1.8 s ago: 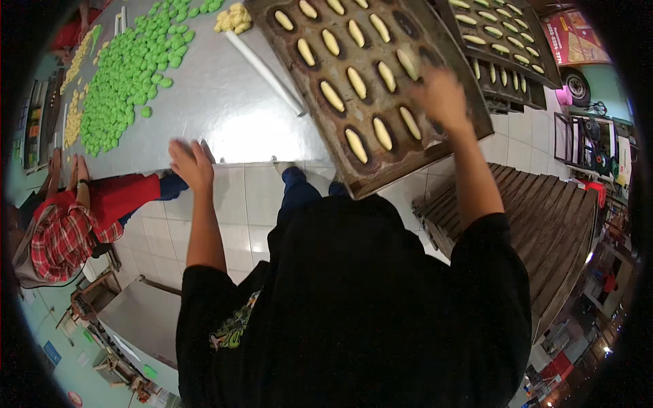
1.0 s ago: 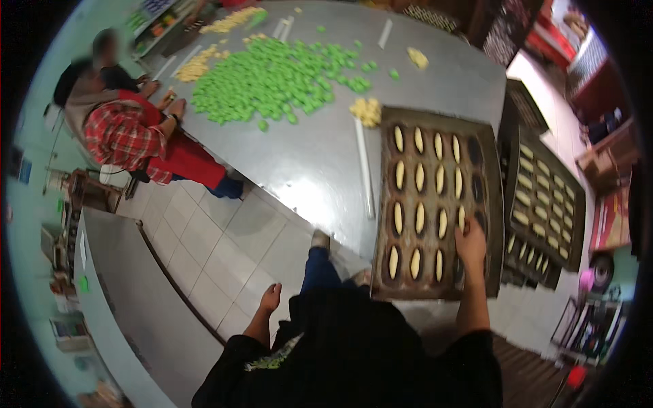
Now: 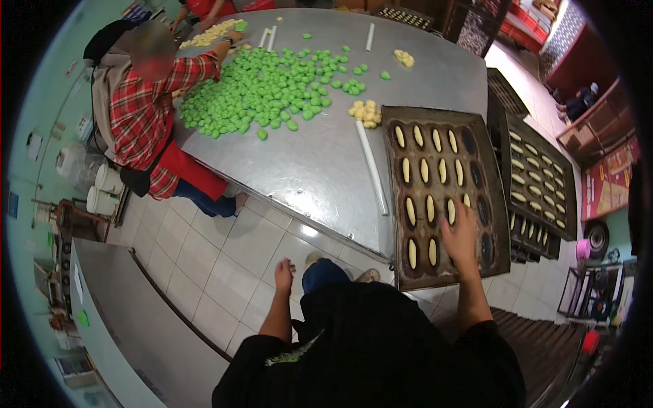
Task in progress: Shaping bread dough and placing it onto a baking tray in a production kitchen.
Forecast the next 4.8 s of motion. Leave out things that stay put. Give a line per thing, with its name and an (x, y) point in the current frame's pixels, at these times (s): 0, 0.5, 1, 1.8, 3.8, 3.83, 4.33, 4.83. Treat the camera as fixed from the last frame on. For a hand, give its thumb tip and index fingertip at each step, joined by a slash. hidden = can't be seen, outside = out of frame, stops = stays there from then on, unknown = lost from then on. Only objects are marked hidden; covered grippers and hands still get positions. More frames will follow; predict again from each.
white rolling pin: (371, 167) (371, 167) (371, 167) (371, 167) (355, 186) (354, 186) (352, 165) (359, 173)
left hand: (286, 260)/(292, 263) (283, 287)/(279, 290) (312, 315)/(321, 317) (322, 303)/(326, 308) (339, 187)/(347, 175) (340, 189)/(347, 176) (335, 189)/(340, 173) (347, 205)/(346, 192)
right hand: (444, 222)/(456, 201) (376, 239)/(378, 215) (428, 270)/(424, 256) (434, 269)/(429, 257) (361, 238)/(367, 226) (360, 237)/(366, 226) (367, 214)/(373, 203) (376, 225)/(380, 218)

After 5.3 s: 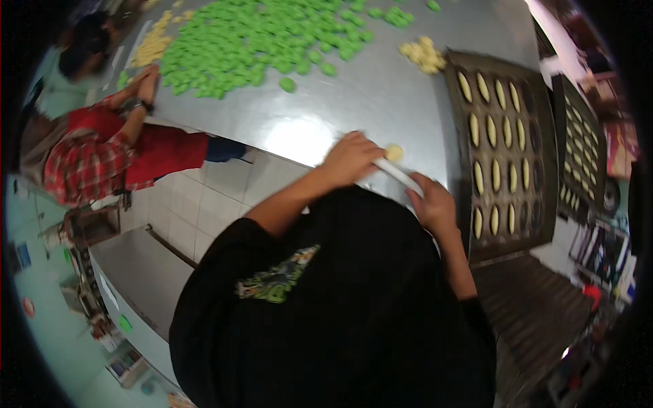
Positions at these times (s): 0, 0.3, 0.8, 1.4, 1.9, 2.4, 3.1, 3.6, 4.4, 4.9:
white rolling pin: (391, 169) (389, 166) (386, 147) (444, 145) stops
yellow dough piece: (393, 153) (393, 153) (394, 148) (397, 144) hidden hidden (397, 162) (457, 186) (516, 215) (526, 222)
left hand: (380, 172)/(390, 154) (378, 167)/(385, 141) (389, 145)/(381, 106) (395, 171)/(399, 115) (359, 157)/(362, 122) (355, 147)/(354, 114) (351, 138)/(352, 111) (417, 160)/(413, 137) (414, 160)/(411, 145) (401, 56)/(403, 46)
right hand: (412, 190)/(415, 174) (401, 174)/(412, 151) (399, 139)/(417, 114) (389, 146)/(410, 122) (371, 142)/(395, 114) (361, 149)/(382, 123) (405, 171)/(405, 161) (606, 297)/(610, 303) (512, 221)/(517, 215) (462, 233)/(471, 210)

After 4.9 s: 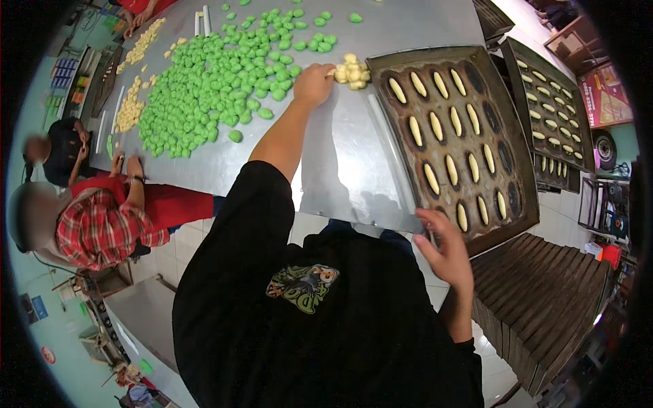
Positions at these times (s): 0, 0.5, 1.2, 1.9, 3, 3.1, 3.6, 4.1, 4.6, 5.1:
white rolling pin: (394, 155) (385, 152) (390, 174) (339, 186) (378, 144) stops
yellow dough piece: hidden (341, 77) (338, 117) (335, 170) (335, 170) (332, 160) (331, 164) (329, 169) (328, 174) (409, 162)
left hand: (331, 77)/(332, 67) (340, 83)/(339, 71) (330, 154)/(334, 140) (323, 194)/(325, 169) (313, 176)/(312, 163) (327, 164)/(322, 137) (296, 182)/(298, 181) (283, 173)/(287, 172) (288, 171)/(289, 168) (287, 166)/(279, 157)
right hand: (415, 238)/(421, 212) (389, 201)/(399, 172) (386, 213)/(399, 193) (352, 195)/(357, 170) (362, 171)/(366, 149) (330, 159)/(341, 134) (312, 173)/(329, 140) (299, 185)/(314, 153) (341, 182)/(337, 167) (411, 171)/(409, 157)

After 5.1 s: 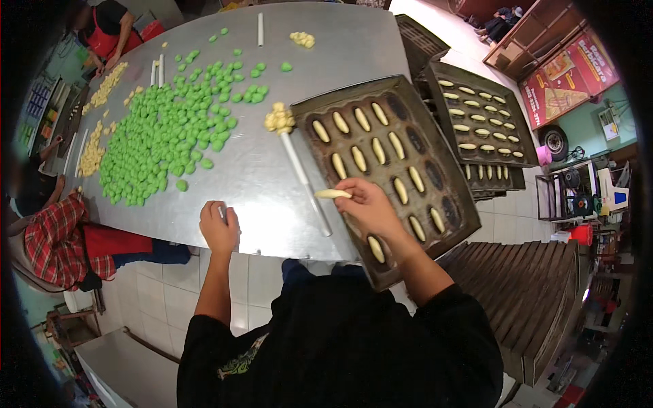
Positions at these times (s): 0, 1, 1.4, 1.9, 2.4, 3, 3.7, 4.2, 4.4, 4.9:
white rolling pin: (305, 184) (305, 184) (305, 184) (305, 184) (305, 184) (303, 169) (304, 193) (278, 206) (282, 198) (303, 185)
yellow dough piece: (333, 194) (395, 104) stops
yellow dough piece: hidden hidden hidden hidden hidden hidden (268, 208) (278, 210) stops
left hand: (229, 211)/(222, 203) (271, 211)/(249, 200) (272, 211)/(250, 200) (281, 211)/(261, 198) (289, 238)/(293, 213) (275, 134)/(269, 117) (281, 234)/(280, 201) (267, 195)/(263, 171) (274, 184)/(264, 155) (268, 257)/(257, 215)
right hand: (337, 202)/(334, 189) (398, 124)/(400, 114) (396, 111)/(400, 105) (393, 125)/(398, 112) (369, 239)/(373, 222) (318, 225)/(322, 201) (319, 241)/(325, 223) (288, 198)/(303, 173) (292, 185)/(305, 160) (332, 230)/(329, 208)

